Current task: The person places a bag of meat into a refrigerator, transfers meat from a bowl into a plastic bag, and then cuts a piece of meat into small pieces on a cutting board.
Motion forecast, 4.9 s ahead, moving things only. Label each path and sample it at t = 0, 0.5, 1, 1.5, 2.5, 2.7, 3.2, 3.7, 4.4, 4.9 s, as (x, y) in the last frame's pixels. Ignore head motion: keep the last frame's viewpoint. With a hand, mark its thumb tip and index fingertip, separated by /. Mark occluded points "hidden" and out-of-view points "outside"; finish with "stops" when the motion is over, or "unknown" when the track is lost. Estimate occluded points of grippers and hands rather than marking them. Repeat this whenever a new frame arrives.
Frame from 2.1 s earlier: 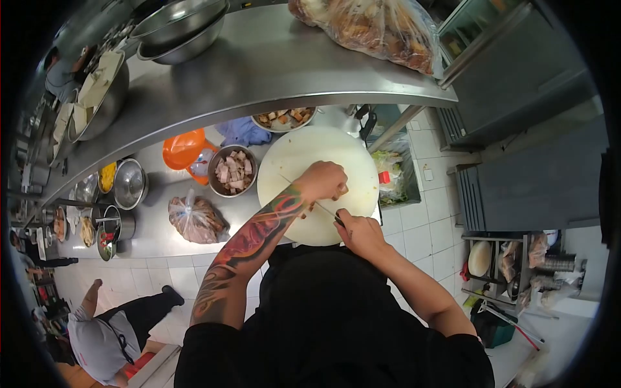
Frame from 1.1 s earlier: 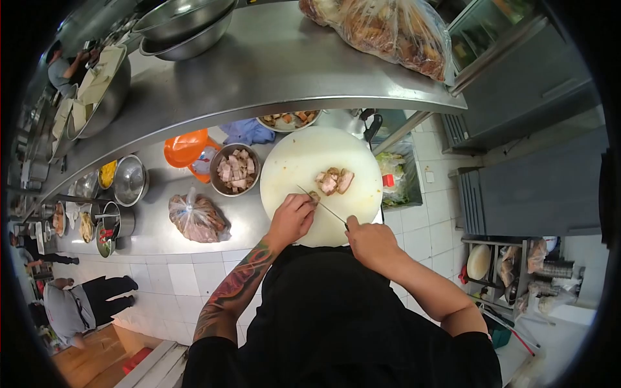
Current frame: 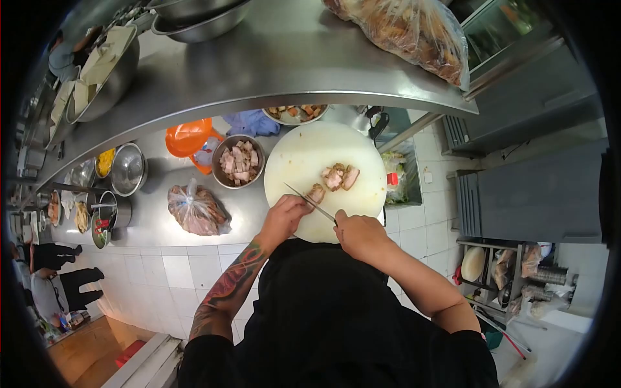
chef's knife with black handle: (314, 206) (327, 214) (322, 214) (324, 197) (306, 207) (300, 205) (367, 171) (366, 186) (297, 193) (307, 167)
pile of chopped pork: (340, 177) (340, 177) (340, 177) (340, 177) (340, 177) (340, 177) (340, 177) (325, 180) (288, 166) (244, 154)
pork belly chunk: (314, 196) (334, 183) (334, 183) (334, 183) (334, 183) (334, 183) (334, 183) hidden hidden hidden
left hand: (302, 211)/(307, 208) (312, 184)/(311, 179) (348, 174)/(355, 165) (310, 219)/(315, 210) (300, 217)/(305, 213) (295, 217)/(302, 214) (307, 216)/(304, 207) (326, 207)/(318, 156) (299, 163)/(293, 151) (242, 147)/(238, 139)
right hand: (333, 222)/(339, 216) (344, 229)/(351, 224) (338, 225)/(344, 221) (347, 217)/(354, 212) (332, 225)/(336, 220) (326, 221)/(331, 216) (374, 196)/(376, 183) (371, 205)/(372, 201) (293, 209)/(297, 206) (310, 188)/(314, 186)

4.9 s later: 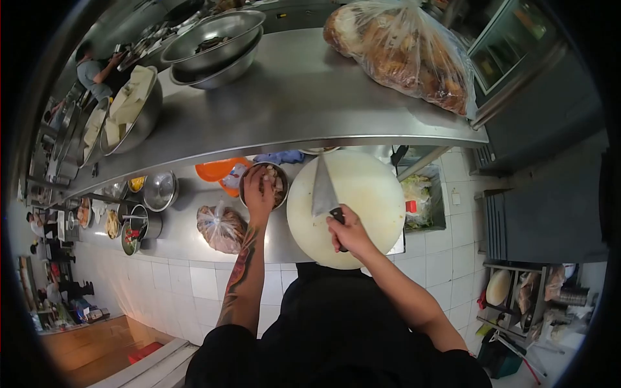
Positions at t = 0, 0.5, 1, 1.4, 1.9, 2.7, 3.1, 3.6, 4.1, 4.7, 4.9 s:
chef's knife with black handle: (325, 196) (369, 213) (373, 211) (374, 211) (374, 211) (378, 232) (354, 219) (349, 219) (343, 231) (352, 208) (349, 215)
left hand: (266, 175)/(263, 167) (289, 239)/(289, 232) (281, 236)/(281, 231) (282, 241)/(284, 234) (255, 206)/(253, 203) (311, 143)/(313, 137) (324, 235)/(326, 225) (328, 227)/(329, 218) (328, 225)/(327, 220) (331, 224)/(334, 217) (326, 230)/(330, 223)
right hand: (328, 216)/(332, 215) (373, 240)/(374, 232) (376, 241)/(378, 231) (377, 241)/(379, 232) (378, 241)/(379, 231) (382, 261)/(387, 246) (370, 247)/(372, 235) (363, 239)/(371, 236) (358, 249)/(365, 246) (361, 232)/(365, 229) (363, 240)/(367, 234)

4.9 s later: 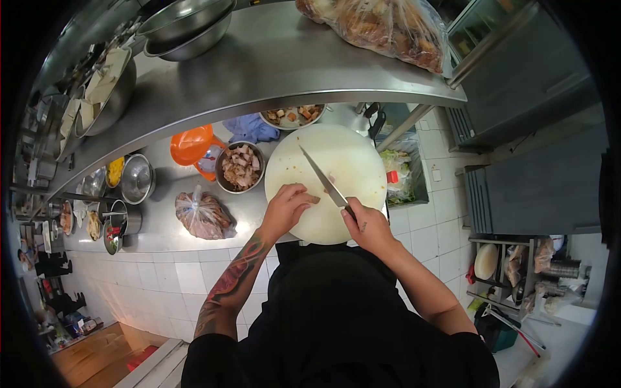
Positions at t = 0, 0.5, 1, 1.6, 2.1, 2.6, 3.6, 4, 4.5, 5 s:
chef's knife with black handle: (329, 185) (318, 201) (305, 196) (335, 182) (366, 177) (309, 207) (304, 193) (308, 188) (331, 190) (309, 192)
small pork strip: (313, 199) (311, 199) (305, 200) (316, 185) (316, 185) (316, 185) (316, 185) (316, 185) (313, 189) hidden
left hand: (306, 204)/(310, 197) (301, 203)/(308, 200) (296, 203)/(302, 199) (297, 198)/(305, 193) (337, 182)/(340, 176) (280, 193)/(277, 186) (297, 201)/(301, 199) (294, 201)/(300, 198) (280, 194)/(278, 183) (309, 175)/(306, 157)
right hand: (345, 210)/(349, 204) (342, 221)/(348, 215) (327, 208)/(330, 205) (347, 204)/(354, 200) (370, 198)/(374, 206) (328, 219)/(334, 218) (328, 208)/(330, 205) (329, 209)/(334, 205) (356, 216)/(354, 203) (306, 207)/(311, 207)

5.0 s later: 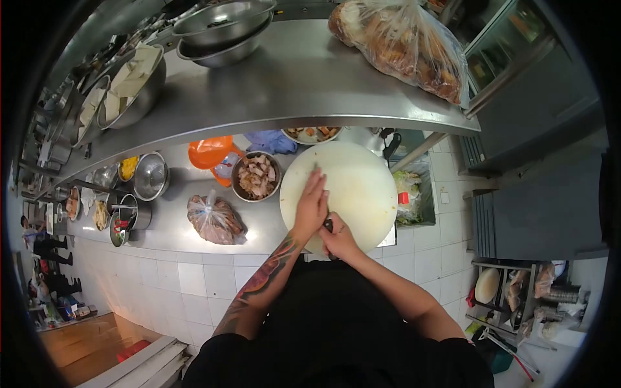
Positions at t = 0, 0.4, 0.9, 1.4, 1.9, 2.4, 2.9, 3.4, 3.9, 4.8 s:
chef's knife with black handle: (323, 207) (327, 186) (374, 205) (351, 208) (335, 212) (329, 209) (326, 202) (323, 212) (314, 204) (364, 212)
small pink pork piece: hidden hidden hidden (324, 210) (328, 212) (326, 210) (320, 210) (315, 211) (313, 211) (341, 210)
left hand: (325, 191)/(323, 173) (276, 153)/(273, 141) (315, 125)/(318, 120) (321, 202)/(321, 192) (323, 212)/(325, 209) (319, 210)/(323, 210) (316, 212)/(321, 212) (310, 213)/(314, 211) (308, 212)/(312, 210) (326, 213)/(332, 208)
right hand: (319, 222)/(323, 221) (330, 214)/(333, 206) (373, 232)/(381, 227) (362, 228)/(367, 222) (355, 235)/(359, 230) (348, 227)/(350, 225) (343, 218)/(347, 218) (338, 227)/(341, 224) (332, 217)/(336, 212) (371, 232)/(374, 222)

